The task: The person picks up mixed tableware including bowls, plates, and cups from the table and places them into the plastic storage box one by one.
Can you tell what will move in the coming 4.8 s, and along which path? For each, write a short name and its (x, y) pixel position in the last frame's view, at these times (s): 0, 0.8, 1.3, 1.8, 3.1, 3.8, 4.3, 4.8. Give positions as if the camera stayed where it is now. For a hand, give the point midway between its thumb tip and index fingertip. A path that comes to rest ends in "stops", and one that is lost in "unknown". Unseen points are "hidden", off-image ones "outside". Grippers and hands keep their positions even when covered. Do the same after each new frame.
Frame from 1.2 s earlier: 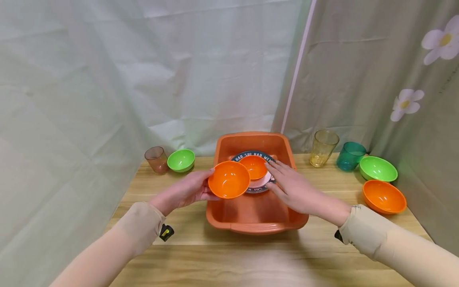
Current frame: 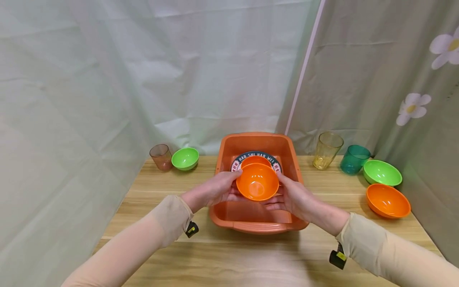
orange plastic bowl: (258, 182) (259, 185) (263, 178) (270, 162) (256, 163) stops
left hand: (238, 175) (240, 179) (233, 173) (244, 198) (245, 202) (246, 204) (239, 196) (231, 189)
right hand: (262, 177) (261, 179) (267, 172) (274, 158) (259, 156) (261, 163) (260, 158) (272, 183)

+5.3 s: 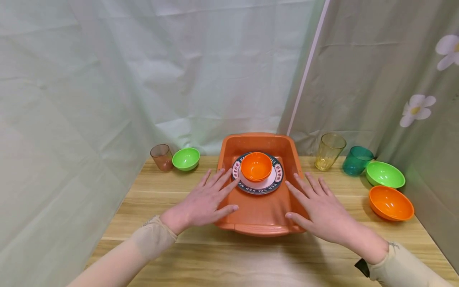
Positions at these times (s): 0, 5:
orange plastic bowl: (391, 204) (367, 201)
left hand: (231, 192) (327, 222)

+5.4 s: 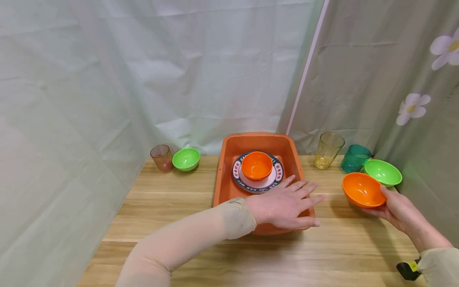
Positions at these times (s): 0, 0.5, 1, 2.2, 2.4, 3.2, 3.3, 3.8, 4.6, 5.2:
orange plastic bowl: (364, 191) (354, 181) (329, 175) (263, 183) (265, 181) (264, 181) (264, 181) (264, 183) (259, 181) (254, 176)
left hand: (317, 211) (292, 199) (259, 191) (223, 190) (226, 179) (243, 175) (243, 175) (243, 177) (239, 176) (233, 172)
right hand: (373, 185) (356, 174) (330, 169) (263, 173) (264, 172) (264, 171) (264, 172) (264, 173) (274, 170) (283, 178)

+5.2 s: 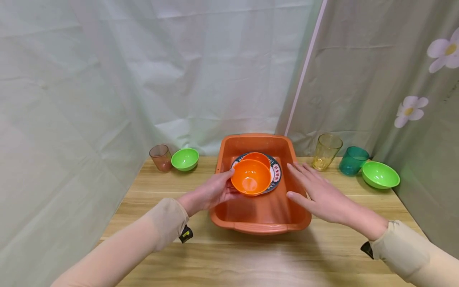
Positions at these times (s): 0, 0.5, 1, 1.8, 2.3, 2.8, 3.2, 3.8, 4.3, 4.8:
orange plastic bowl: (251, 177) (247, 174) (245, 165) (254, 156) (254, 162) stops
left hand: (231, 173) (227, 170) (227, 161) (236, 152) (236, 156) (235, 158) (235, 158) (233, 158) (235, 146) (239, 169)
right hand: (280, 179) (281, 189) (277, 191) unknown

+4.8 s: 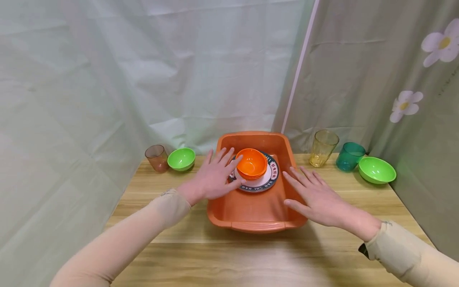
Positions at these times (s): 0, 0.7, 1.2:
left hand: (235, 168) (240, 189) (251, 192)
right hand: (277, 187) (279, 187) (293, 182)

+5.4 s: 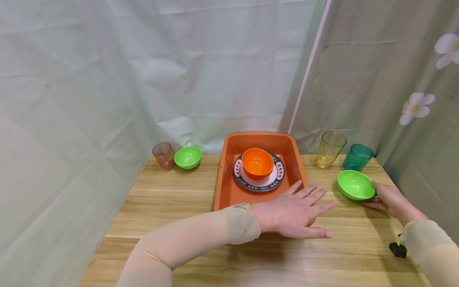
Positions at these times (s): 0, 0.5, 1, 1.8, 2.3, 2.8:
green plastic bowl: hidden (356, 186) (356, 186) (350, 170) (327, 164) (299, 166)
left hand: (329, 218) (325, 216) (323, 213) (286, 191) (261, 183) unknown

